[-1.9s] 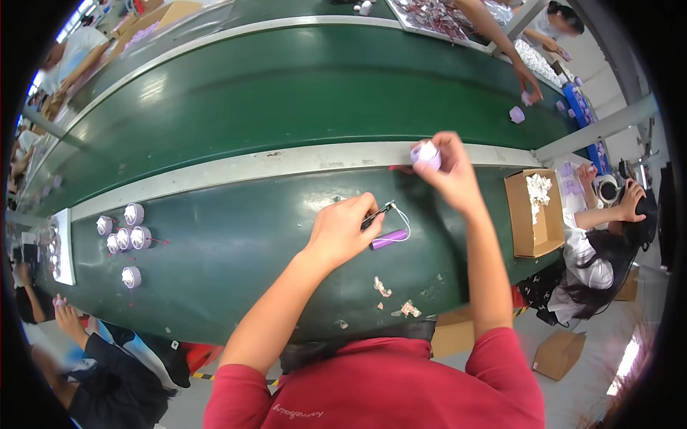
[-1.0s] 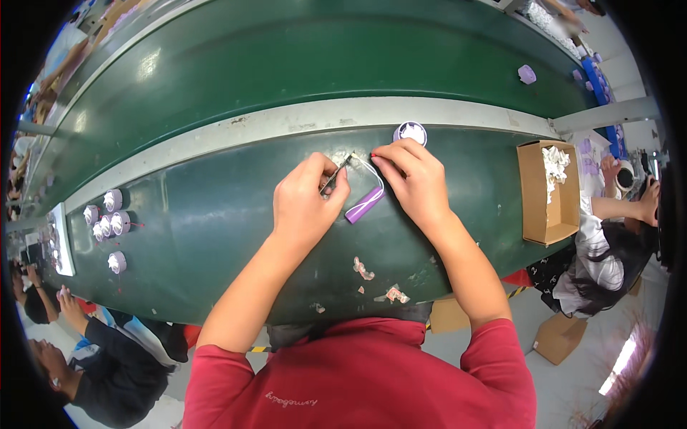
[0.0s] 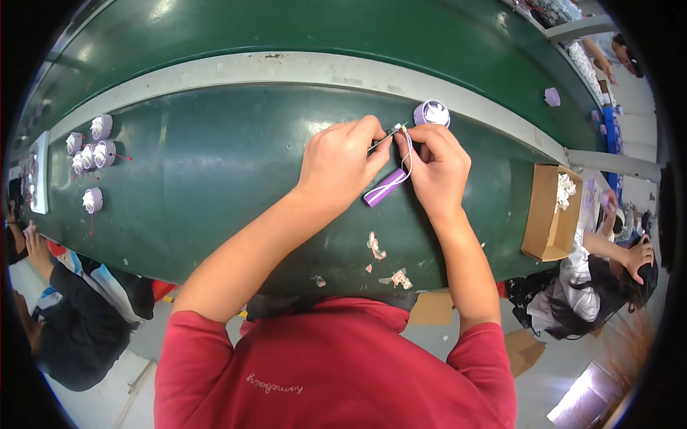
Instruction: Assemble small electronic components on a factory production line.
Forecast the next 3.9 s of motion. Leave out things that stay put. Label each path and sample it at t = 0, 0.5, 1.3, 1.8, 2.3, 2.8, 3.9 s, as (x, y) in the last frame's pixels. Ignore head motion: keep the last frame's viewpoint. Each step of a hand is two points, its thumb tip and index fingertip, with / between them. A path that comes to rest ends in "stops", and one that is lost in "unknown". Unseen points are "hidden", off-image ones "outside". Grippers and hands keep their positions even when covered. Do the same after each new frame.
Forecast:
circuit board with wired purple battery: (384, 188) (385, 189) (385, 189) (389, 189) (380, 188) (394, 199) (391, 201)
purple mini fan head: (433, 115) (433, 115) (433, 115) (438, 114) (484, 152) (109, 129) (109, 129)
purple mini fan head: (552, 97) (552, 97) (552, 97) (552, 97) (552, 97) (552, 97) (472, 81)
left hand: (386, 142)/(372, 138) (383, 143)/(369, 140) (383, 142)/(371, 140) (386, 144)/(374, 135) (378, 147)/(364, 140) (394, 180)/(383, 169) (394, 177)/(384, 167)
right hand: (399, 137)/(407, 134) (399, 138)/(406, 133) (398, 139)/(405, 133) (429, 123)/(438, 102) (477, 130)/(482, 134) (437, 119)/(431, 100) (481, 86)/(488, 82)

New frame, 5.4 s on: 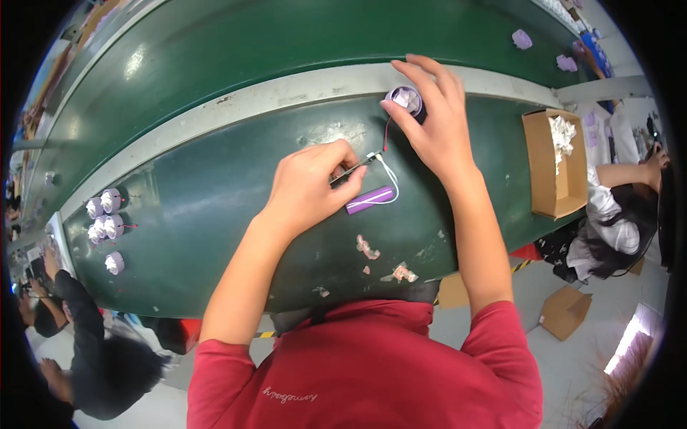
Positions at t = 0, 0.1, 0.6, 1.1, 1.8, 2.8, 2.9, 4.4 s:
purple mini fan head: (405, 103) (393, 104) (374, 110) stops
left hand: (360, 169)/(346, 165) (348, 158)/(333, 156) (341, 142)/(324, 143) stops
right hand: (392, 102)/(399, 67) (397, 115)/(398, 88) (390, 151)/(391, 144) (368, 130)/(368, 116) (364, 131)/(365, 105) (362, 130)/(370, 116) (363, 130)/(371, 117) (366, 134)/(374, 124)

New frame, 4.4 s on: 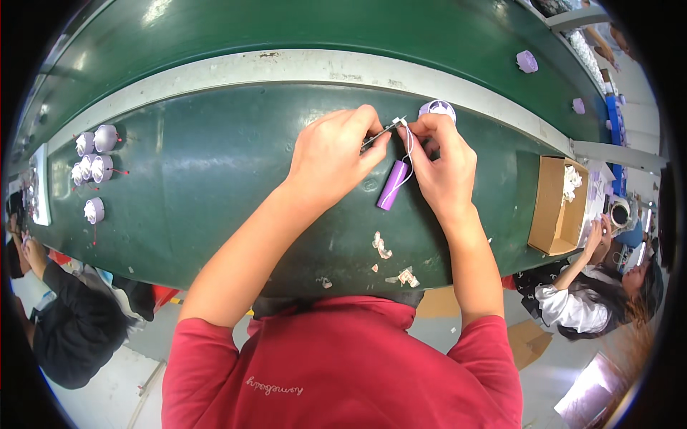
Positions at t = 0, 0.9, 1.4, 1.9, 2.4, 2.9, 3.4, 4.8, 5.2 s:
circuit board with wired purple battery: (392, 186) (391, 187) (390, 186) (390, 186) (389, 186) (405, 192) (411, 200) (391, 178) (392, 180)
purple mini fan head: (437, 114) (437, 114) (437, 114) (437, 114) (437, 114) (491, 135) (112, 159) stops
purple mini fan head: (526, 61) (526, 61) (526, 61) (526, 61) (526, 61) (526, 61) (526, 61) (470, 124) (478, 130)
right hand: (404, 133)/(417, 126) (401, 133)/(417, 128) (399, 134)/(414, 129) (400, 136)/(414, 128) (420, 134)/(431, 123) (475, 142)/(485, 115) (440, 117)/(440, 90) (454, 127)/(464, 93) (449, 128)/(453, 104)

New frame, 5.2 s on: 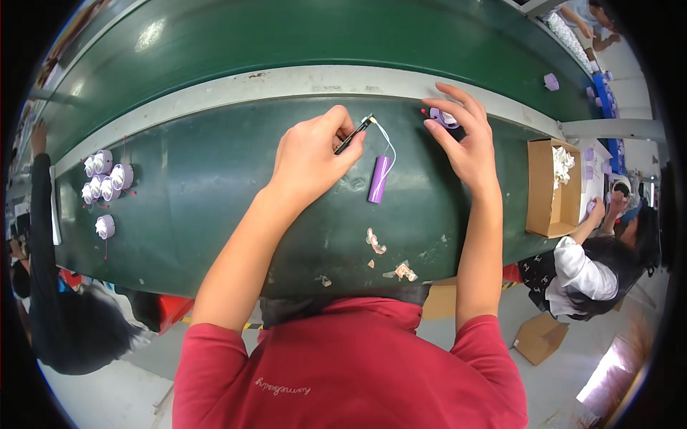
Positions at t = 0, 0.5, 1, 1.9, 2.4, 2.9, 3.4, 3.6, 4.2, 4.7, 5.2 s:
circuit board with wired purple battery: (379, 179) (379, 179) (381, 180) (382, 179) (383, 180) (381, 178) (392, 199) (388, 197) (392, 196) (390, 192) (383, 180)
purple mini fan head: (444, 117) (421, 130) (408, 136) (412, 132) (415, 129) (433, 133) (130, 155) stops
purple mini fan head: (551, 82) (551, 82) (551, 82) (551, 82) (551, 82) (551, 82) (551, 82) (551, 82) (518, 67) (423, 112) (428, 111)
left hand: (360, 136)/(342, 135) (364, 137)/(345, 136) (368, 141)/(350, 140) (368, 143)/(352, 141) (368, 144)/(352, 142) (358, 134)/(342, 133) (380, 176)/(365, 169) (374, 168)/(360, 161) (377, 167)/(363, 160) (376, 160)/(361, 152) (362, 141)/(351, 133)
right hand: (430, 124)/(430, 101) (396, 125)/(398, 117) (385, 135)/(394, 128) (382, 137)/(395, 119) (382, 138)/(398, 108) (430, 146)/(432, 117) (416, 137)/(407, 87) (437, 119)/(434, 91) (510, 71)/(509, 57) (410, 120)/(425, 80) (460, 146)/(452, 135)

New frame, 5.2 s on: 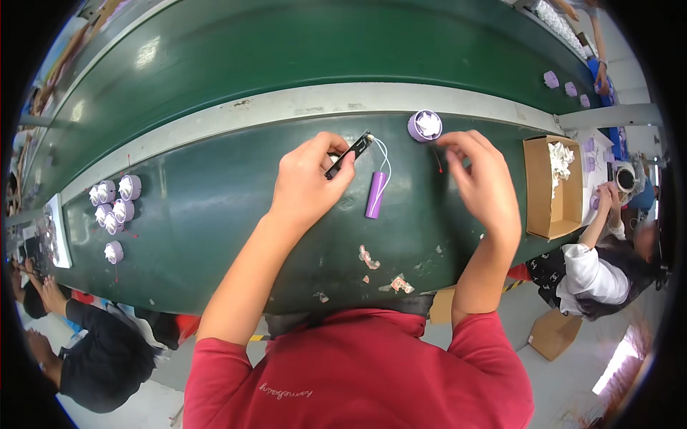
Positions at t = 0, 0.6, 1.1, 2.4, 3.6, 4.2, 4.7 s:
circuit board with wired purple battery: (376, 195) (376, 196) (376, 192) (373, 203) (382, 203) (373, 217) (380, 214)
purple mini fan head: (425, 125) (425, 125) (425, 125) (425, 125) (395, 140) (142, 183) (142, 183)
purple mini fan head: (551, 79) (551, 79) (551, 79) (551, 79) (551, 79) (551, 79) (516, 65)
left hand: (352, 158)/(341, 151) (343, 161)/(335, 155) (352, 152)/(340, 148) (354, 155)/(345, 151) (369, 188)/(365, 183) (369, 181)/(361, 175) (378, 170)/(367, 164)
right hand: (452, 155)/(443, 144) (408, 159)/(406, 150) (379, 143)/(386, 133) (376, 147)/(382, 140) (410, 159)/(406, 109) (455, 99)/(460, 77) (498, 64)/(506, 53)

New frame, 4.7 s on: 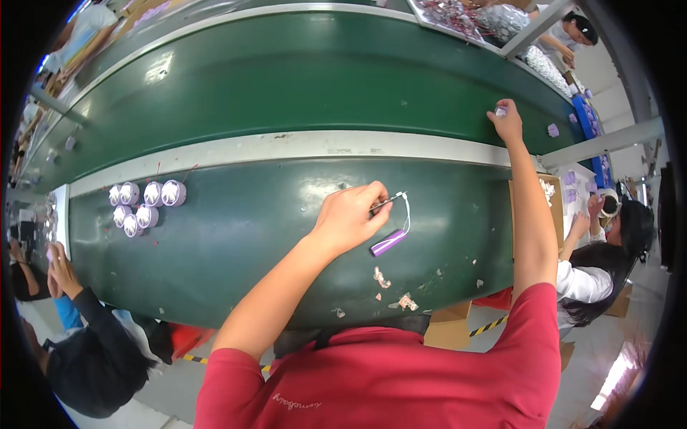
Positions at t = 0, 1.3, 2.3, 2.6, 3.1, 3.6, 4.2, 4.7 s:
circuit board with wired purple battery: (388, 242) (380, 232) (384, 232) (385, 232) (385, 232) (385, 231) (387, 226) (393, 237)
purple mini fan head: (501, 112) (408, 167) (408, 167) (408, 167) (408, 167) (408, 167) (424, 175) (252, 187)
left hand: (387, 205)/(378, 200) (363, 192)/(351, 194) (370, 194)/(358, 194) (371, 194)/(359, 195) (370, 195)/(358, 196) (371, 195)/(359, 196) (377, 193)/(363, 192) (388, 223)/(375, 218)
right hand: (486, 111)/(493, 101) (398, 195)/(396, 187) (384, 188)/(387, 183) (383, 190)/(388, 183) (384, 189)/(389, 183) (384, 190)/(389, 183) (418, 181)/(420, 158) (410, 183)/(403, 150)

